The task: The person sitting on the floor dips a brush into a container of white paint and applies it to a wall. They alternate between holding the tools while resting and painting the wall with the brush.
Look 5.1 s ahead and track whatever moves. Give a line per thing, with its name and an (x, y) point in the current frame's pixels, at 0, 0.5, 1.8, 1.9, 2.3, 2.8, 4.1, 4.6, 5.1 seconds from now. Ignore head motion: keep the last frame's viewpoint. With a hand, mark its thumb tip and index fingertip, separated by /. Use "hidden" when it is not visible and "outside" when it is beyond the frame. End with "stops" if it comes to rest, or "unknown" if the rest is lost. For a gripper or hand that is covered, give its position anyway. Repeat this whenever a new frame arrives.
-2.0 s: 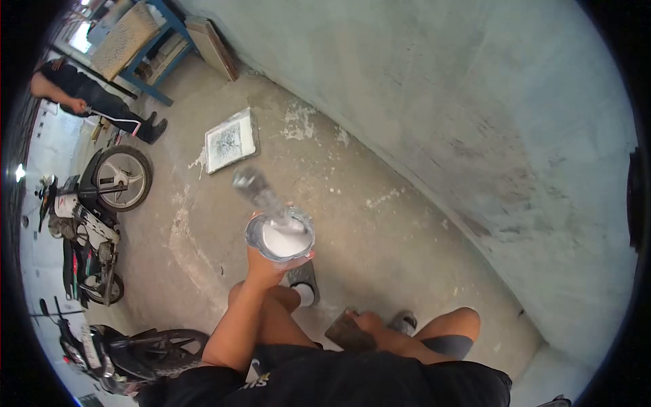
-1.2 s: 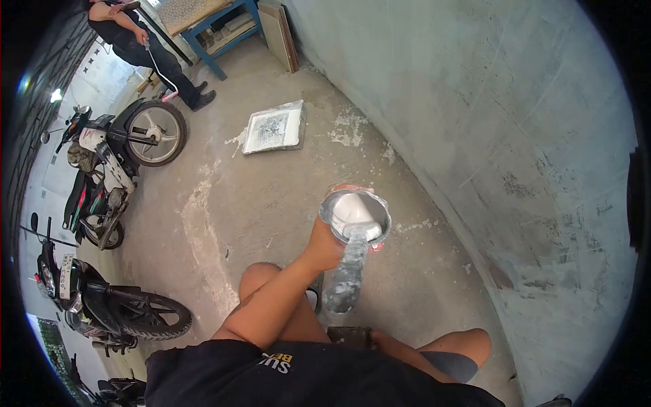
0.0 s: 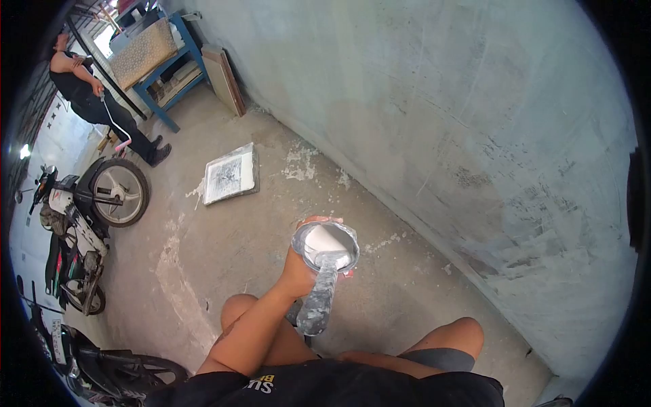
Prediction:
clear plastic cup of white paint: (325, 246) (339, 243) (362, 264) (364, 264) (336, 277) (346, 264) (304, 256) (261, 247) (266, 265)
paint-stained flat brush: (322, 285) (339, 275) (364, 305) (366, 306) (339, 324) (353, 307) (313, 270) (277, 245) (296, 272)
left hand: (350, 278)/(328, 221) (358, 273)/(339, 214) (378, 295)/(362, 237) (378, 294)/(363, 235) (355, 306)/(337, 248) (365, 299)/(343, 235) (329, 288)/(312, 243) (286, 278)/(259, 231) (288, 298)/(254, 241)
right hand: (355, 328)/(361, 330) (348, 317)/(352, 320) (345, 353)/(347, 353) (343, 351)/(345, 350) (319, 357)/(320, 357) (326, 344)/(326, 343) (337, 375)/(321, 369) (320, 378)/(321, 361) (329, 374)/(320, 364)

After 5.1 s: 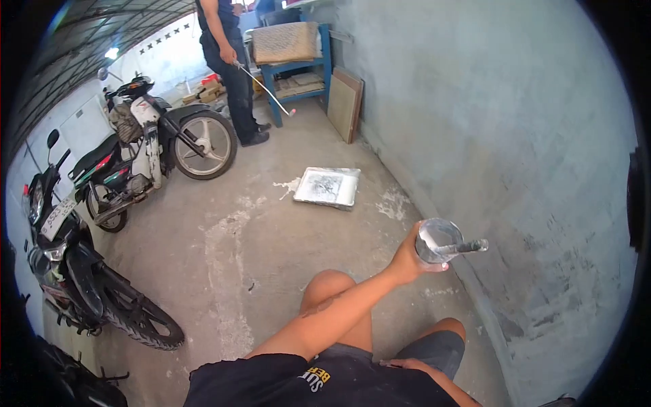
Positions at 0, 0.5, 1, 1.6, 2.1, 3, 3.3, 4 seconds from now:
clear plastic cup of white paint: (437, 241) (419, 236) (433, 237) (443, 246) (461, 257) (468, 248) (455, 238) (467, 236)
paint-stained flat brush: (461, 248) (443, 234) (459, 229) (461, 238) (460, 236) (466, 216) (454, 201) (470, 198)
left hand: (446, 268)/(433, 223) (431, 265)/(415, 220) (442, 267)/(427, 219) (452, 275)/(441, 229) (464, 281)/(465, 256) (468, 267)/(467, 245) (457, 250)/(455, 232) (466, 248)/(468, 234)
right hand: (392, 373)/(381, 365) (462, 313)/(463, 313) (468, 326)/(462, 334) (485, 333)/(471, 337) (492, 345)/(478, 349) (463, 352)/(454, 352) (438, 393)/(432, 390) (485, 360)/(475, 365)

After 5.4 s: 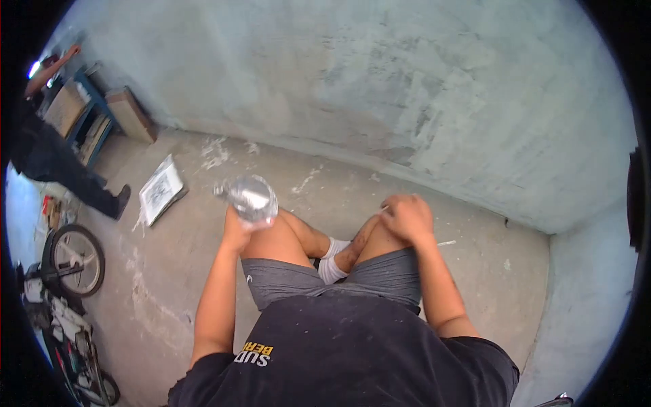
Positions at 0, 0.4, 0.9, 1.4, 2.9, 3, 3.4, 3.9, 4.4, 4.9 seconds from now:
clear plastic cup of white paint: (253, 200) (326, 228) (324, 222) (322, 220) (323, 219) (337, 189) (331, 210) (327, 225) (336, 229) (340, 210)
paint-stained flat brush: (236, 194) (347, 228) (340, 215) (333, 201) (337, 194) (348, 168) (358, 182) (342, 202) (352, 205) (360, 190)
left hand: (271, 221)/(261, 196) (341, 243)/(326, 217) (339, 237)/(322, 212) (338, 234)/(323, 212) (345, 213)/(339, 196) (378, 128)/(378, 99) (349, 125)/(347, 105) (341, 240)/(330, 220) (355, 244)/(338, 219) (349, 224)/(335, 193)
right hand: (385, 214)/(390, 208) (371, 230)/(372, 225) (393, 162)/(393, 150) (348, 282)/(346, 271) (586, 296)/(607, 281) (573, 299)/(600, 293) (593, 299)/(612, 306) unknown

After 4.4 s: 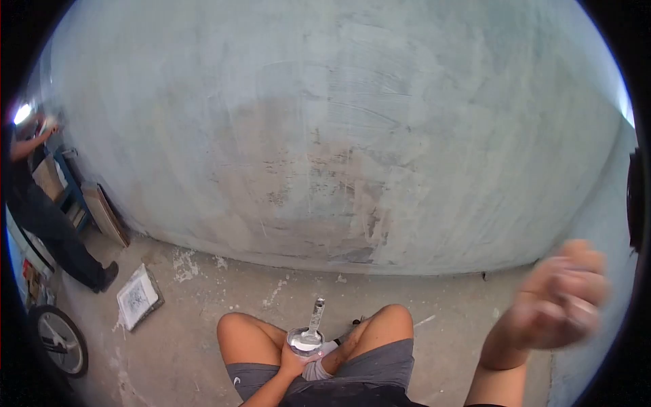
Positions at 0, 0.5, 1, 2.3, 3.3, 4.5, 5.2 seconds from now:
clear plastic cup of white paint: (304, 343) (305, 326) (308, 315) (295, 312) (291, 309) (295, 312) (289, 309)
paint-stained flat brush: (315, 319) (316, 312) (319, 302) (317, 291) (309, 299) (329, 297) (332, 291)
left hand: (324, 354)/(305, 333) (316, 337)/(297, 311) (316, 325)/(299, 303) (307, 319)/(287, 301) (304, 316)/(281, 301) (308, 320)/(286, 303) (304, 316)/(281, 300)
right hand: (508, 317)/(551, 288) (309, 320)/(315, 309) (310, 305)/(312, 300) (317, 294)/(322, 289) (312, 305)/(313, 300) (324, 301)/(328, 298) (332, 293)/(335, 290)

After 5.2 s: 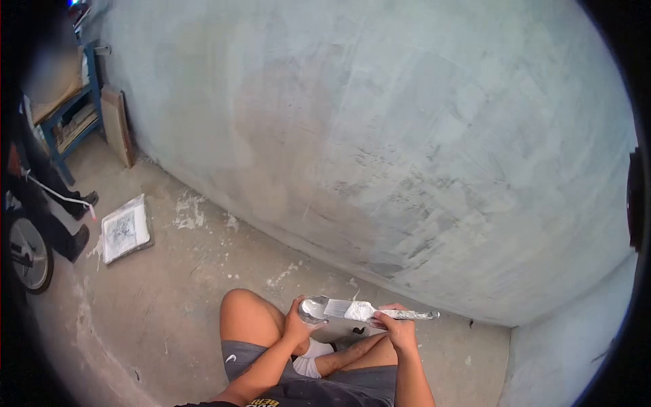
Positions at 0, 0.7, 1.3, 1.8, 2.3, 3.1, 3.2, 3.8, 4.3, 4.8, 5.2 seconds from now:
paint-stained flat brush: (378, 312) (484, 208) (451, 196) (474, 185) (520, 124) (508, 120) (537, 112) (359, 271) (471, 213) (436, 250) (417, 268)
right hand: (379, 315)/(381, 311) (476, 213)/(479, 207) (444, 211)/(449, 203) (478, 201)/(467, 185) (521, 126)/(513, 115) (500, 128)/(491, 109) (527, 117)/(519, 97) (361, 269)/(365, 261) (462, 223)/(463, 213) (430, 259)/(433, 253) (416, 273)/(415, 267)

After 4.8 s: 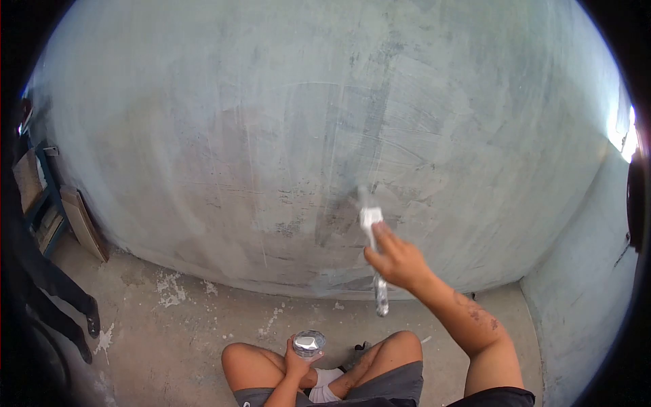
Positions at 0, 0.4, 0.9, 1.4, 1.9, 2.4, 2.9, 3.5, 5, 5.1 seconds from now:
paint-stained flat brush: (375, 249) (369, 271) (383, 237) (434, 200) (353, 293) (373, 260) (379, 258) (337, 298) (293, 286) (290, 272)
right hand: (373, 259)/(373, 254) (371, 277)/(367, 272) (384, 251)/(379, 242) (427, 209)/(424, 205) (356, 297)/(350, 291) (370, 275)/(367, 269) (375, 268)/(370, 259) (339, 307)/(333, 301) (296, 289)/(290, 283) (293, 280)/(286, 273)

